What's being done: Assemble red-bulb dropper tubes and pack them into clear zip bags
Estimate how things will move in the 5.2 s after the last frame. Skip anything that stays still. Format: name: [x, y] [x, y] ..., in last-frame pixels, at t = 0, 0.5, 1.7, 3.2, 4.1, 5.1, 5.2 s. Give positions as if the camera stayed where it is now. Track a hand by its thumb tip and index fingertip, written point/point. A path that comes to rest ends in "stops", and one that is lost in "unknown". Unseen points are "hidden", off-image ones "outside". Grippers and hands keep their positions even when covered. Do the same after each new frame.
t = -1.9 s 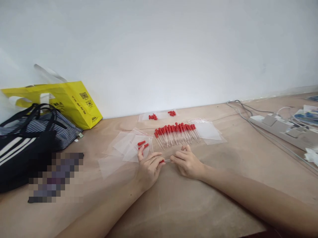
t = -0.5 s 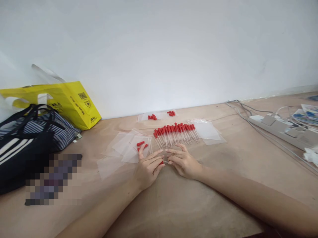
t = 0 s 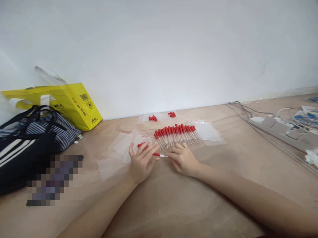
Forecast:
red-bulb dropper: [160, 155] [157, 137] [158, 139] [158, 139] [158, 139] hidden hidden
red rubber dropper bulb: hidden [141, 154] [159, 158] [162, 166] [159, 162] [152, 137] [153, 137]
clear dropper tube: hidden hidden [177, 152] [169, 165] [168, 161] hidden hidden
left hand: [156, 155]/[158, 149] [139, 147]/[140, 147] [159, 158]/[162, 158] [165, 165]/[165, 169] [161, 163]/[163, 164] [143, 148]/[143, 147] [142, 148]/[142, 148]
right hand: [171, 157]/[165, 155] [159, 140]/[160, 140] [187, 155]/[178, 151] [175, 164]/[169, 166] [175, 161]/[172, 163] [155, 144]/[155, 144] [153, 144]/[154, 145]

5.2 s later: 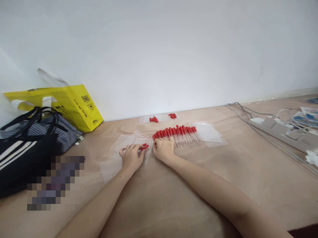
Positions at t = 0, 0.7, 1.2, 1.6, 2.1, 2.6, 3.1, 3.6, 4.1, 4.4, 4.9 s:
red rubber dropper bulb: [146, 147] [142, 147] [162, 162] [161, 160] [169, 166] [163, 159] [163, 164] [165, 167] [164, 164] [162, 162] [158, 161]
clear dropper tube: hidden hidden [174, 159] [171, 160] [173, 169] [171, 159] [170, 163] [171, 166] [171, 163] [170, 160] [169, 162]
left hand: [144, 149]/[144, 149] [141, 149]/[145, 146] [163, 163]/[163, 163] [162, 161]/[164, 161] [166, 165]/[169, 167] [163, 160]/[165, 160] [164, 164]/[166, 165] [167, 166]/[168, 169] [165, 164]/[167, 165] [164, 162]/[166, 163] [162, 162]/[163, 164]
right hand: [155, 145]/[156, 146] [158, 146]/[160, 149] [182, 161]/[178, 161] [179, 163]/[174, 163] [178, 169]/[172, 171] [179, 159]/[176, 160] [180, 161]/[175, 164] [175, 164]/[174, 169] [175, 161]/[173, 165] [174, 161]/[171, 165] [174, 165]/[169, 165]

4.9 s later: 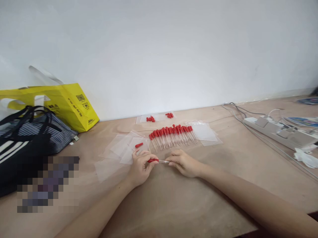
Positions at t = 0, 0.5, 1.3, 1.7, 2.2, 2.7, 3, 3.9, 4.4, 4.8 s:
red rubber dropper bulb: [154, 160] [150, 137] stops
clear dropper tube: [164, 161] [155, 146] hidden hidden hidden hidden hidden hidden hidden hidden
red rubber dropper bulb: [139, 145] [139, 145] [137, 146] [139, 144] [159, 159] [158, 156] [157, 157] [154, 160] [155, 162] [150, 150]
clear dropper tube: hidden hidden hidden hidden [176, 154] [167, 156] [167, 157] [165, 158] [166, 160] [162, 154]
left hand: [158, 161]/[158, 163] [139, 147]/[140, 141] [137, 147]/[138, 146] [138, 147]/[140, 144] [161, 161]/[162, 159] [159, 156]/[161, 157] [159, 158]/[161, 159] [159, 162]/[159, 159] [160, 163]/[160, 164] [156, 151]/[153, 150]
right hand: [169, 164]/[165, 164] [160, 146]/[158, 143] [148, 146]/[152, 145] [156, 142]/[156, 142] [182, 157]/[176, 155] [173, 158]/[168, 158] [173, 159]/[167, 160] [172, 160]/[168, 159] [173, 159]/[171, 163] [168, 158]/[168, 163]

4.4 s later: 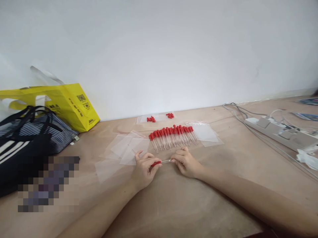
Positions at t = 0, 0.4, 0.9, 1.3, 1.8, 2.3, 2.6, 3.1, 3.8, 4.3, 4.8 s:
red rubber dropper bulb: [156, 163] [150, 151] [148, 136] [148, 138] [148, 138] [148, 138] [148, 138] [148, 138] [148, 138] [148, 138] [145, 137]
clear dropper tube: [166, 161] [162, 155] [153, 146] [153, 147] [153, 147] [153, 147] [153, 147] [153, 147] [153, 147] [153, 147] [157, 143]
clear zip bag: [135, 151] [135, 151] [135, 151] [135, 151] [136, 151] [125, 157] [135, 169] [155, 176] [154, 172] stops
left hand: [160, 163]/[161, 164] [157, 152]/[154, 150] [151, 137]/[144, 131] [145, 138]/[143, 134] [134, 152]/[130, 147] [122, 149]/[123, 140] [140, 163]/[144, 153] [151, 163]/[155, 158] [162, 187]/[164, 158] [159, 180]/[156, 157] [158, 181]/[158, 158]
right hand: [173, 160]/[171, 163] [168, 159]/[168, 164] [171, 159]/[170, 160] [172, 158]/[171, 160] [172, 159]/[171, 161] [172, 159]/[172, 161] [173, 158]/[172, 160] [174, 157]/[172, 158] [176, 188]/[167, 177] [175, 188]/[163, 171] [149, 141]/[147, 140]

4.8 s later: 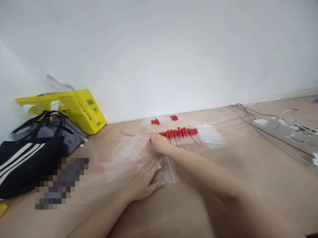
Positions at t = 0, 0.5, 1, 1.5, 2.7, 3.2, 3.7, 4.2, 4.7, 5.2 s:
red rubber dropper bulb: [151, 139] [166, 127] [198, 144] [184, 158] [176, 166] stops
clear dropper tube: [162, 145] [166, 142] [187, 154] [174, 164] [165, 172] stops
clear zip bag: [160, 173] [161, 172] [165, 171] [166, 170] [169, 170] stops
red-bulb dropper: hidden hidden hidden hidden [186, 135] [185, 131] [184, 129] [184, 132] [195, 151] [180, 168]
left hand: [164, 183]/[163, 160] [166, 182]/[164, 160] [172, 179]/[169, 157] [173, 176]/[172, 156] [167, 182]/[168, 164] [159, 182]/[162, 167] stops
right hand: [154, 143]/[152, 142] [165, 136]/[163, 122] [194, 146]/[196, 137] [184, 159]/[182, 156] [184, 163]/[182, 165] [181, 128]/[182, 127] [181, 125]/[181, 125] [182, 124]/[183, 124] [199, 143]/[200, 143] [186, 168]/[185, 165]

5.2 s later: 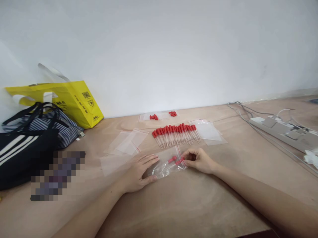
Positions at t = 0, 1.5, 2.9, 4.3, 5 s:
red-bulb dropper: [177, 163] [169, 165] stops
red-bulb dropper: [191, 130] [191, 129] [178, 156] [167, 162] [167, 162]
right hand: [182, 163]/[182, 161] [190, 121]/[191, 121] [184, 153]/[184, 152] [183, 134]/[183, 133] [189, 129]/[190, 123]

